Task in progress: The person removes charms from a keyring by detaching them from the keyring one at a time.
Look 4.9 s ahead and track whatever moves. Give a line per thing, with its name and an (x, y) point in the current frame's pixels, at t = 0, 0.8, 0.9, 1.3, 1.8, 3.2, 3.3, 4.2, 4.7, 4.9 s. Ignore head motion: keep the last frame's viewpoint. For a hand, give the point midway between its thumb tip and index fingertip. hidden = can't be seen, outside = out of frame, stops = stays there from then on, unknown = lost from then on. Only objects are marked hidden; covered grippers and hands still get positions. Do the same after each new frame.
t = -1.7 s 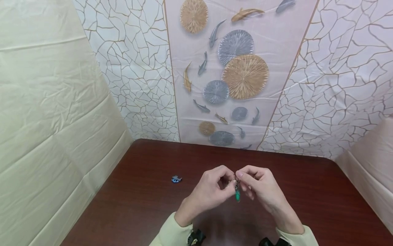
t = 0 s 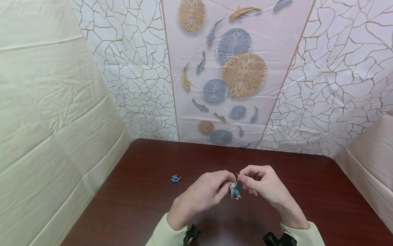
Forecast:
left hand: (237, 182) (237, 179) (237, 179) (236, 179) (232, 176) (235, 179) stops

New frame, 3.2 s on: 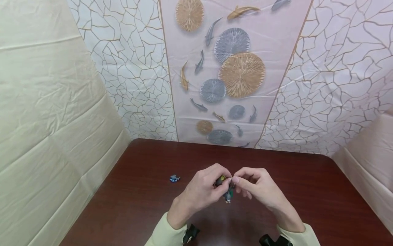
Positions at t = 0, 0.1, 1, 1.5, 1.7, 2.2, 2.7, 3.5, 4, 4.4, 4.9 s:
keyring with green charm: (230, 189) (232, 189) (233, 186) (234, 186) (234, 185) (236, 183) stops
slim gray and yellow charm: (220, 180) (221, 180) (220, 178) (220, 179) (221, 179) (223, 183) (222, 181) (209, 182) (200, 183) (195, 184) (190, 183)
bright blue figure charm: (227, 197) (229, 196) (231, 192) (233, 193) (232, 191) (235, 190) stops
left hand: (234, 179) (234, 178) (234, 176) (233, 176) (234, 177) (236, 179) (234, 179) (218, 170) (208, 171) (203, 173) (198, 173)
right hand: (237, 180) (238, 180) (239, 179) (239, 178) (240, 178) (242, 175) (243, 173) stops

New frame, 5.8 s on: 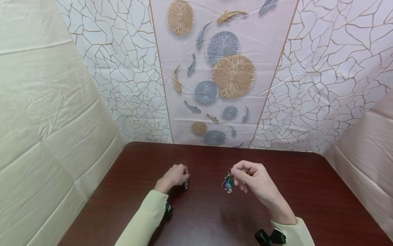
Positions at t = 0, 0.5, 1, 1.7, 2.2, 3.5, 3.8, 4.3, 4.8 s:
left hand: (192, 175) (191, 175) (194, 171) (210, 171) (221, 178) (231, 176) (228, 179) stops

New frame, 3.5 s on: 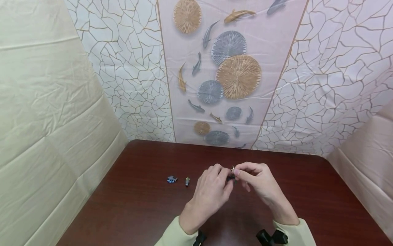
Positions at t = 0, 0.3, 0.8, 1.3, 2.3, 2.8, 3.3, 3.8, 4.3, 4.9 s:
keyring with green charm: (232, 174) (234, 177) (232, 178) (231, 178) (230, 179) (234, 182) (230, 181) (228, 185) (229, 191) (231, 187)
bright blue figure charm: hidden hidden hidden hidden hidden hidden hidden (223, 188) (223, 194) (214, 188)
left hand: (235, 177) (232, 180) (231, 180) (231, 179) (230, 176) (236, 176) (234, 176) (230, 176) (232, 182) (228, 186)
right hand: (239, 171) (239, 171) (238, 171) (236, 172) (237, 173) (239, 171) (238, 173) (234, 177) (233, 179) (237, 176)

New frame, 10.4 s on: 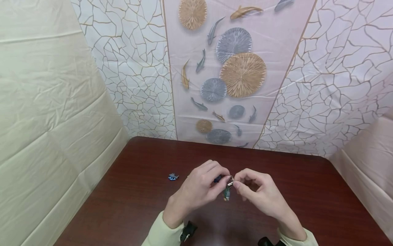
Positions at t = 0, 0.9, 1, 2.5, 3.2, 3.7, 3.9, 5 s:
keyring with green charm: (228, 188) (233, 186) (234, 186) (235, 184) (240, 179) stops
bright blue figure charm: (218, 179) (217, 180) (217, 180) hidden (216, 181) (209, 181) (207, 181) (204, 186)
left hand: (232, 176) (233, 178) (234, 178) (236, 182) (223, 173) (214, 173) (213, 174) (210, 179)
right hand: (238, 184) (240, 182) (240, 182) (242, 177) (248, 172) stops

